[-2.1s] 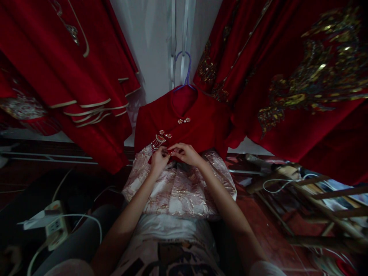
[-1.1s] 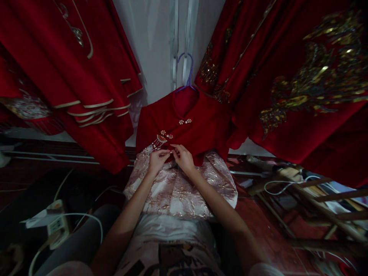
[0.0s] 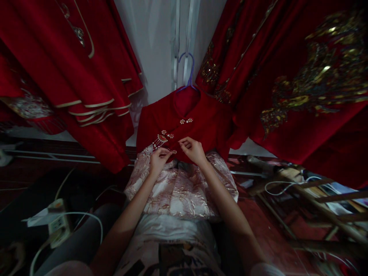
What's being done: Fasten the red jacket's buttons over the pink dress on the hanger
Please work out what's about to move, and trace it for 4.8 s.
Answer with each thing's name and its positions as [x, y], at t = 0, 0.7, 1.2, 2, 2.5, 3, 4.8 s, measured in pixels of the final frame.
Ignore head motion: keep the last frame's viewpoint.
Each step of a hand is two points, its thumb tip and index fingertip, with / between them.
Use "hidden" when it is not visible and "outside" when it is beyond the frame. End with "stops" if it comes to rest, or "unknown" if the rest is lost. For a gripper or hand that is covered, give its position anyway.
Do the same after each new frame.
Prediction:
red jacket with flower clasps: [185, 128] [186, 127] [186, 126] [186, 127] [185, 127] [191, 126] [189, 109]
pink brocade dress: [181, 189] [181, 189] [181, 189] [181, 189] [181, 189] [181, 189] [184, 171]
left hand: [173, 153]/[170, 153] [167, 135]/[168, 134] [166, 133]/[167, 132] [169, 133]/[169, 133] [176, 131]/[175, 133] [188, 122]/[189, 117] [163, 113]/[160, 108]
right hand: [181, 144]/[179, 143] [183, 144]/[180, 143] [183, 144]/[180, 143] [183, 144]/[181, 143] [184, 144]/[181, 142] [185, 143]/[182, 142] [220, 101]/[224, 110]

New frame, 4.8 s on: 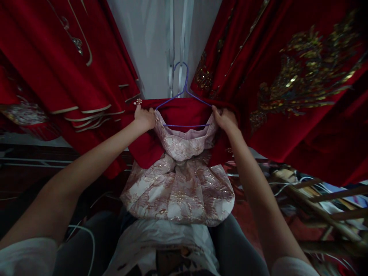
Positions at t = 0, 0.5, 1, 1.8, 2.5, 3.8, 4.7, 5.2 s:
red jacket with flower clasps: [184, 114] [183, 122] [183, 122] [146, 146] [144, 147] [146, 148] [144, 152] [144, 152]
pink brocade dress: [181, 175] [180, 176] [180, 177] [183, 180] [184, 182] [183, 182] [179, 178] [178, 176]
left hand: [159, 118]/[156, 113] [154, 114]/[155, 114] [140, 126]/[139, 130] [183, 144]/[183, 143] [177, 146]/[178, 145] [185, 146]/[186, 145] [132, 125]/[134, 126] [154, 109]/[156, 111]
right hand: [213, 106]/[218, 114] [221, 114]/[219, 112] [232, 124]/[231, 125] [236, 129]/[234, 128] [238, 128]/[236, 128] [217, 111]/[216, 112] [214, 107]/[212, 108] [214, 106]/[213, 108]

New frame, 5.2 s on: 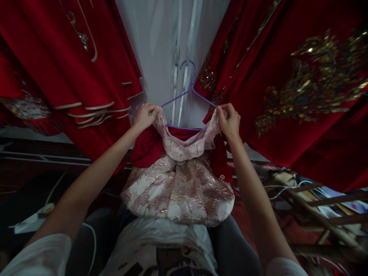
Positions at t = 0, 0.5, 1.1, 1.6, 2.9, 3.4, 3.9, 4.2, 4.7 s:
red jacket with flower clasps: [147, 149] [147, 150] [151, 141] [156, 139] [187, 116] [190, 117] [191, 116] [192, 116] [188, 131]
pink brocade dress: [181, 176] [181, 177] [181, 176] [182, 177] [182, 194] stops
left hand: [158, 108]/[160, 110] [153, 131]/[150, 126] [161, 102]/[158, 105] [173, 112]/[171, 112] [174, 116]/[172, 115] stops
right hand: [219, 107]/[218, 110] [219, 108]/[217, 110] [219, 109]/[217, 111] [207, 107]/[214, 115] [235, 114]/[237, 110] [232, 119]/[234, 118] [223, 107]/[229, 105] [225, 95]/[227, 106] [180, 113]/[183, 118]

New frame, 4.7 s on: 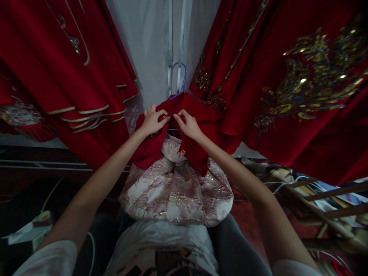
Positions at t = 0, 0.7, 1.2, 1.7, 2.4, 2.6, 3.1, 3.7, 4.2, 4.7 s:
red jacket with flower clasps: [183, 132] [182, 137] [180, 138] [181, 140] [181, 140] [182, 140] [183, 128] [182, 136] stops
left hand: [169, 118]/[167, 117] [176, 128]/[176, 127] [175, 134]/[174, 130] [178, 134]/[179, 132] [180, 135]/[181, 135] [180, 136]/[182, 136] [179, 139]/[186, 134] [174, 146]/[179, 146] [182, 155]/[188, 145] [164, 147]/[160, 142]
right hand: [174, 114]/[178, 119] [177, 125]/[182, 122] [181, 130]/[181, 126] [182, 128]/[181, 125] [182, 132]/[181, 125] [183, 133]/[181, 126] [178, 153]/[187, 127] [203, 140]/[204, 130] [192, 155]/[193, 144] [173, 149]/[169, 145]

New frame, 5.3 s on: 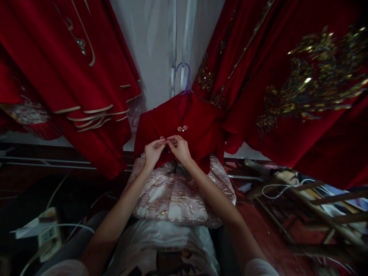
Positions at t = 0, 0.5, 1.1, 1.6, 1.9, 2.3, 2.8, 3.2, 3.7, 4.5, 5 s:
left hand: [166, 144]/[165, 141] [165, 150]/[162, 146] [171, 162]/[168, 156] [170, 163]/[170, 159] [170, 164]/[170, 160] [170, 163]/[170, 160] [170, 162]/[170, 160] [170, 163]/[171, 159] [170, 163]/[171, 160] [171, 162]/[170, 161] [166, 150]/[167, 149]
right hand: [169, 141]/[167, 140] [175, 147]/[172, 145] [178, 163]/[179, 160] [178, 163]/[178, 161] [177, 166]/[177, 164] [175, 159]/[172, 158] [174, 159]/[172, 159] [174, 160]/[172, 159] [175, 159]/[174, 157] [177, 161]/[177, 160] [180, 168]/[182, 166]

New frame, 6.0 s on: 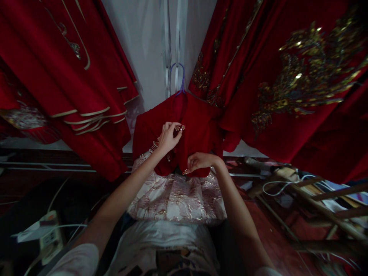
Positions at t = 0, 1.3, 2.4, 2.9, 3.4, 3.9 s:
red jacket with flower clasps: [183, 136] [183, 136] [184, 135] [183, 137] [179, 111] [181, 115]
pink brocade dress: [178, 197] [178, 197] [178, 197] [178, 197] [174, 181] [178, 178]
right hand: [187, 173]/[189, 170] [186, 167]/[185, 166] [186, 149]/[186, 149] [188, 127]/[188, 124] [188, 114]/[201, 113] [206, 106]/[216, 111]

